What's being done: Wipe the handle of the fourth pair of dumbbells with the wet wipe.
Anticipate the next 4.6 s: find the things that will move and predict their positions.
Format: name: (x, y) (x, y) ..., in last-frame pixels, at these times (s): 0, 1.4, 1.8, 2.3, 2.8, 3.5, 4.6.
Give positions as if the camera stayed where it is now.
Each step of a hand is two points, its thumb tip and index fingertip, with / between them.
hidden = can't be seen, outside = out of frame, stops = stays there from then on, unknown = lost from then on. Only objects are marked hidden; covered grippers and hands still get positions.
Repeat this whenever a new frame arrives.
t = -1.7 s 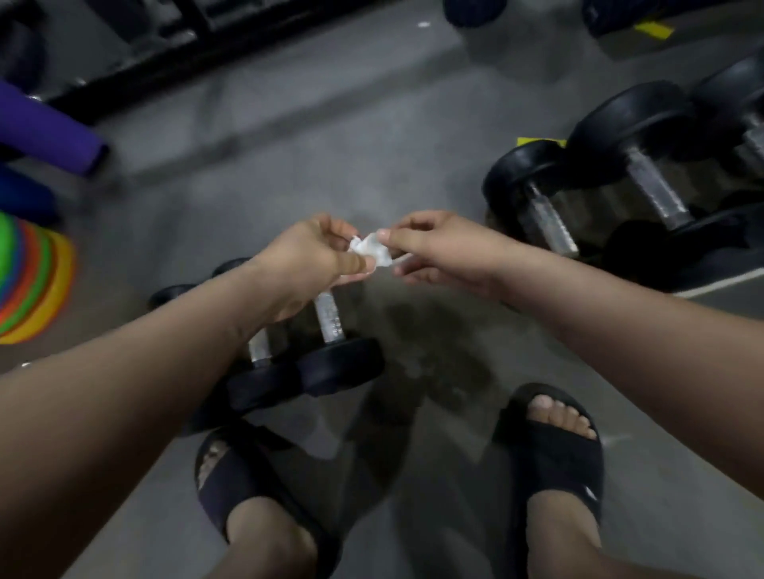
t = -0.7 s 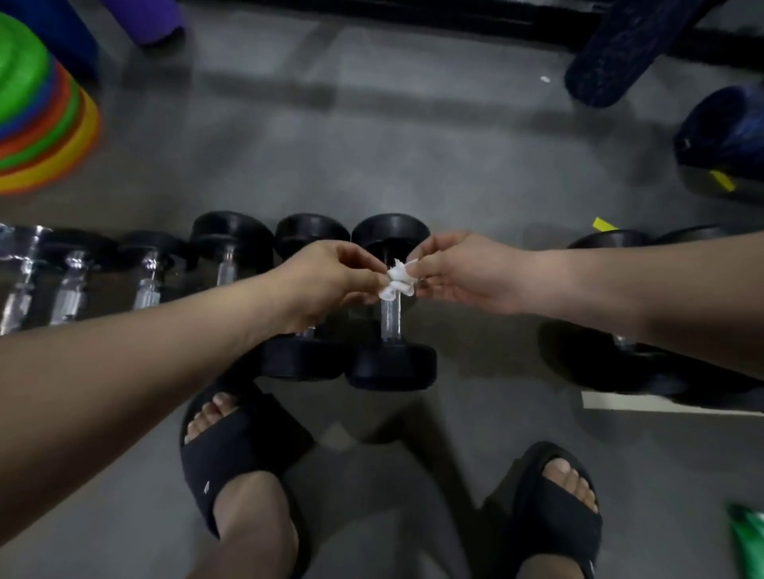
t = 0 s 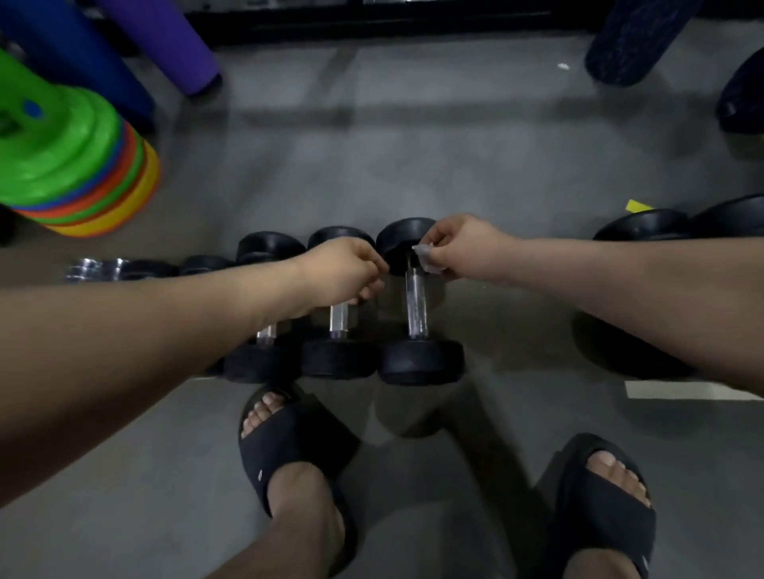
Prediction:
white wet wipe: (425, 257) (420, 264) (424, 266) (420, 273) (421, 289) (423, 286) (413, 271)
left hand: (367, 275)/(385, 276) (403, 313)/(389, 329) stops
right hand: (416, 251)/(422, 259) (424, 264)/(421, 261) (427, 265)/(430, 268) (421, 270)/(420, 280) (423, 287)/(428, 294) (423, 287)/(424, 296) (419, 274)/(413, 268)

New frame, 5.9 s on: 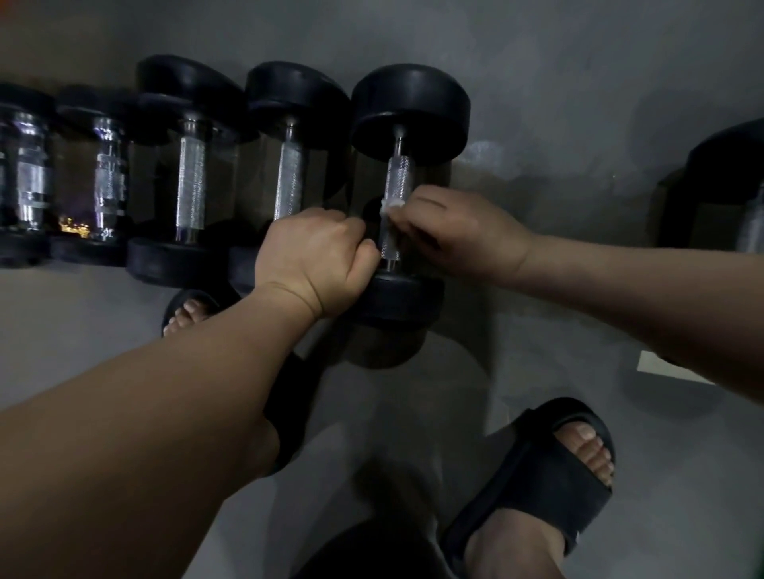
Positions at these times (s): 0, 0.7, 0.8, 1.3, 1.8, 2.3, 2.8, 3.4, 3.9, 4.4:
white wet wipe: (392, 209) (384, 230) (392, 200) (396, 246) (391, 255) (402, 251) (408, 240) (414, 227) (400, 200) (396, 166)
right hand: (396, 227)/(397, 226) (397, 238)/(392, 236) (403, 210)/(401, 209) (417, 256)/(417, 253) (402, 260)/(396, 256) (415, 252)/(407, 247) (398, 245)/(406, 238) (402, 241)/(407, 230) (400, 200)/(405, 193) (404, 165)/(412, 169)

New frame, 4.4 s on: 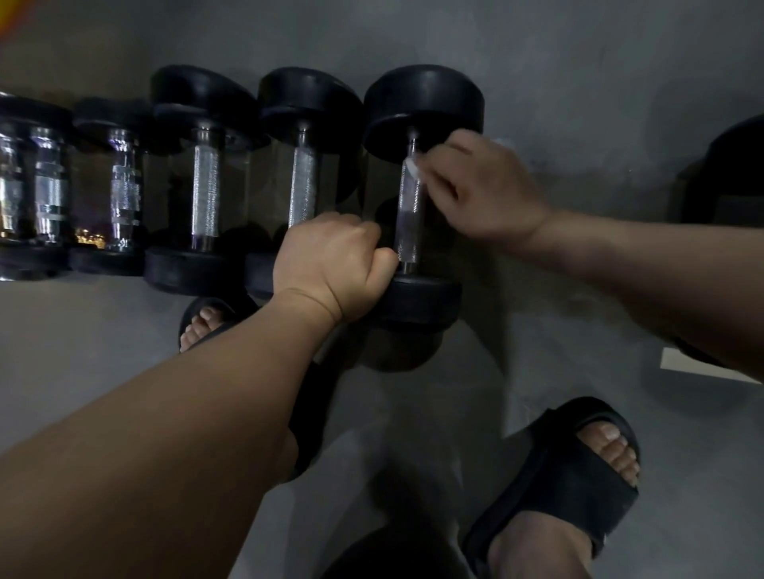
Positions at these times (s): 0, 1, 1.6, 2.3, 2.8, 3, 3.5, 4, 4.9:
white wet wipe: (412, 168) (412, 156) (412, 217) (439, 228) (446, 241) (451, 254) (444, 230) (462, 169) (473, 166)
left hand: (386, 247)/(362, 254) (386, 247)/(360, 256) (386, 247)/(363, 256) (408, 259)/(415, 273) (389, 242)/(407, 247) (392, 248)/(411, 250) (398, 247)/(414, 247) (399, 245)/(413, 247) (425, 246)/(442, 258)
right hand: (420, 167)/(428, 170) (420, 165)/(426, 163) (427, 230)/(428, 231) (455, 232)/(453, 229) (467, 242)/(456, 236) (470, 262)/(456, 257) (461, 231)/(454, 226) (481, 181)/(476, 160) (498, 173)/(489, 159)

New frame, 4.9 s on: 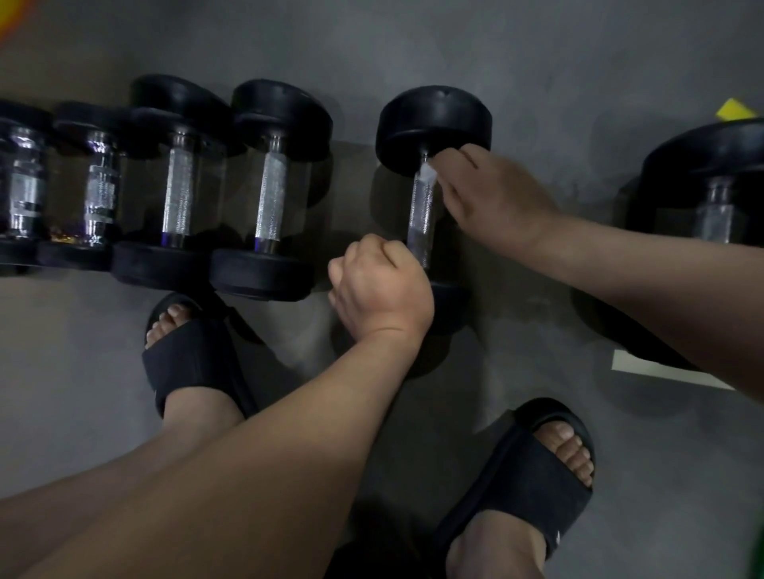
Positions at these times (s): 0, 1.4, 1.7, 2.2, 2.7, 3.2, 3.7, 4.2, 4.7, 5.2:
white wet wipe: (427, 173) (436, 168) (436, 171) (436, 179) (436, 208) (436, 228) (436, 202) (438, 180) (434, 260) (448, 213)
left hand: (380, 243)/(395, 255) (410, 244)/(419, 253) (406, 245)/(417, 250) (371, 239)/(385, 241) (371, 240)/(387, 244) (370, 238)/(386, 247) (374, 236)/(390, 248) (374, 238)/(390, 252) (373, 237)/(387, 249) (375, 237)/(389, 245)
right hand: (449, 180)/(442, 167) (434, 180)/(443, 185) (455, 189)/(439, 156) (447, 181)/(450, 187) (453, 214)/(448, 214) (448, 244)/(442, 234) (440, 194)/(451, 198) (451, 188)/(444, 181) (461, 263)/(459, 266) (455, 213)/(453, 216)

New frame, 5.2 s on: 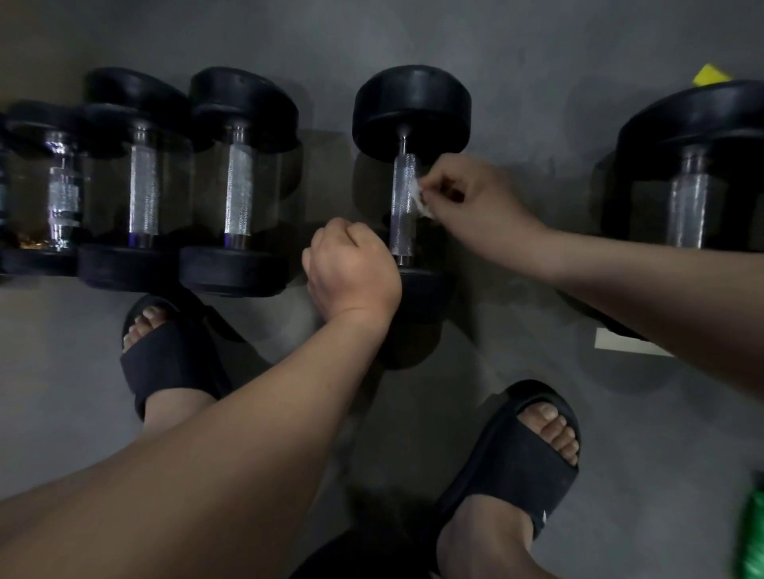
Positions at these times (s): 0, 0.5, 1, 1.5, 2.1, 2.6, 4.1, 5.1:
white wet wipe: (419, 197) (423, 190) (455, 204) (462, 186) (460, 151) (462, 167) (485, 159) (478, 197)
left hand: (345, 225)/(361, 233) (368, 229)/(380, 235) (392, 232)/(398, 234) (401, 231)/(414, 235) (410, 231)/(424, 237) (426, 231)/(437, 237) (434, 233)/(448, 236) (432, 232)/(447, 239)
right hand: (426, 197)/(424, 200) (435, 196)/(426, 189) (463, 205)/(455, 199) (483, 200)/(455, 168) (486, 186)/(451, 129) (468, 195)/(449, 163) (499, 171)/(487, 159) (489, 198)/(485, 189)

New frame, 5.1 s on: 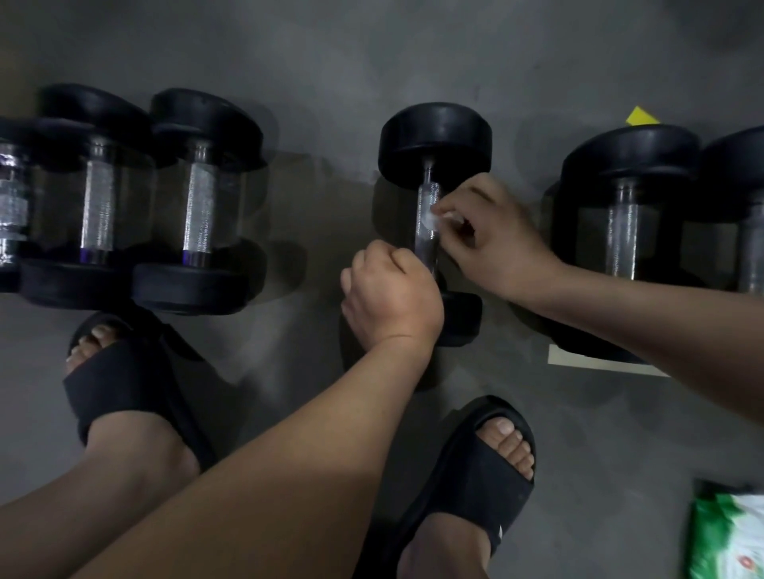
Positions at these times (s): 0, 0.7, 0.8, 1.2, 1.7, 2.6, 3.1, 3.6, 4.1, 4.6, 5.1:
white wet wipe: (433, 220) (431, 266) (435, 243) (469, 239) (435, 197) (464, 267) (469, 283) (485, 221) (490, 194) (499, 202) (509, 240)
left hand: (388, 252)/(403, 259) (387, 251)/(398, 256) (391, 251)/(397, 255) (411, 290)/(403, 281) (434, 312)/(412, 287) (460, 318)/(434, 284) (461, 319)/(434, 287) (470, 319)/(441, 286) (495, 322)/(462, 290) (482, 327)/(470, 283) (501, 331)/(466, 292)
right hand: (443, 220)/(439, 212) (455, 268)/(443, 267) (448, 246)/(435, 242) (475, 228)/(460, 223) (439, 198)/(436, 196) (463, 264)/(464, 262) (489, 282)/(480, 286) (486, 225)/(487, 217) (487, 197)/(486, 203) (491, 213)/(486, 214) (507, 250)/(501, 247)

